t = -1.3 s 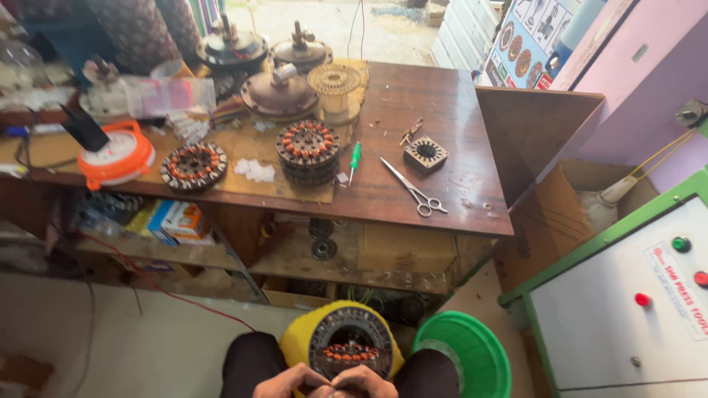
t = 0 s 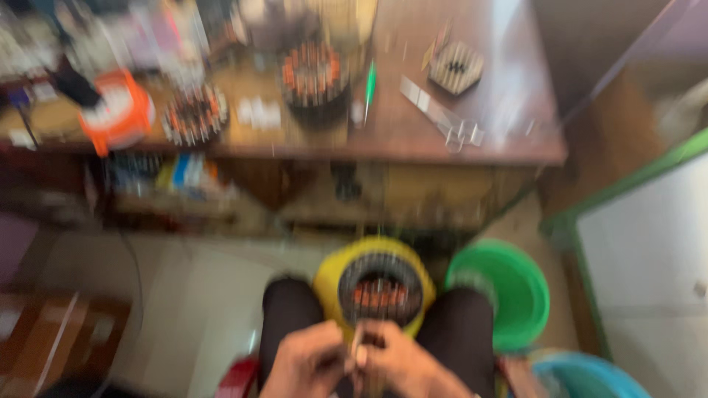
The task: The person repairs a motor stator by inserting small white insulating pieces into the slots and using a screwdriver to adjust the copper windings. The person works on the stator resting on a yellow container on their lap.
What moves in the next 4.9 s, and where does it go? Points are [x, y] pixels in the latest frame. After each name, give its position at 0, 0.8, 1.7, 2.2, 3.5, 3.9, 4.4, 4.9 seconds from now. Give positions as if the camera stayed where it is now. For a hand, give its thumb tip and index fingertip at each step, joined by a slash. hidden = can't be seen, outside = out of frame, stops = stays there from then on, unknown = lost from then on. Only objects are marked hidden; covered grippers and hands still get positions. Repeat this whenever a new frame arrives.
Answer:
copper-wound stator with metal shaft: [381, 300] [398, 301] [399, 285] [398, 285] [413, 291] [429, 290] [436, 289] [405, 290]
small white insulating piece: hidden [442, 321] [405, 289] [401, 286] [402, 293] [399, 292] [403, 293] [408, 294]
dark slim hand tool: [373, 339] [470, 336] [425, 307] [426, 303] hidden hidden hidden [435, 305]
left hand: [348, 363]/[337, 362] [393, 313]/[396, 290] [389, 289]/[401, 270] [394, 290]/[400, 274] [399, 301]/[399, 293] [396, 304]/[404, 297] [402, 309]/[408, 299] [392, 294]/[401, 275]
right hand: [354, 342]/[354, 344] [446, 319]/[447, 314] [415, 292]/[411, 284] [409, 289]/[408, 280] [415, 305]/[405, 292] [410, 306]/[400, 293] [409, 305]/[398, 296] [416, 297]/[414, 291]

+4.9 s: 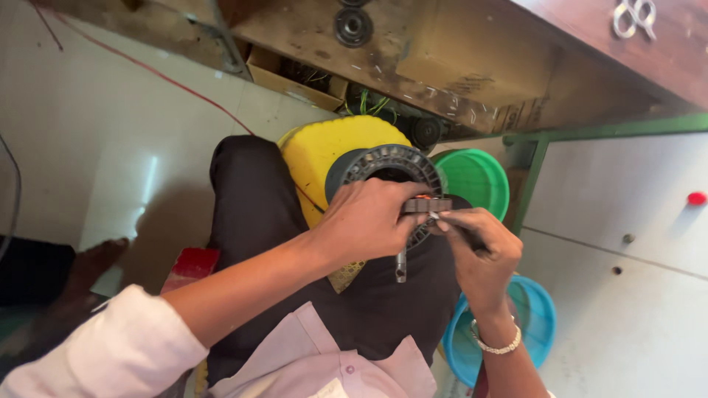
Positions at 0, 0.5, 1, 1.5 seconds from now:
dark slim hand tool: [469, 237] [458, 239] [456, 229] [452, 227]
left hand: [422, 216]/[431, 191] [415, 221]/[416, 209] [413, 224]/[410, 210] [406, 225]/[407, 209]
right hand: [442, 220]/[445, 214] [432, 224]/[437, 217] [437, 232]/[431, 216] [437, 234]/[426, 215]

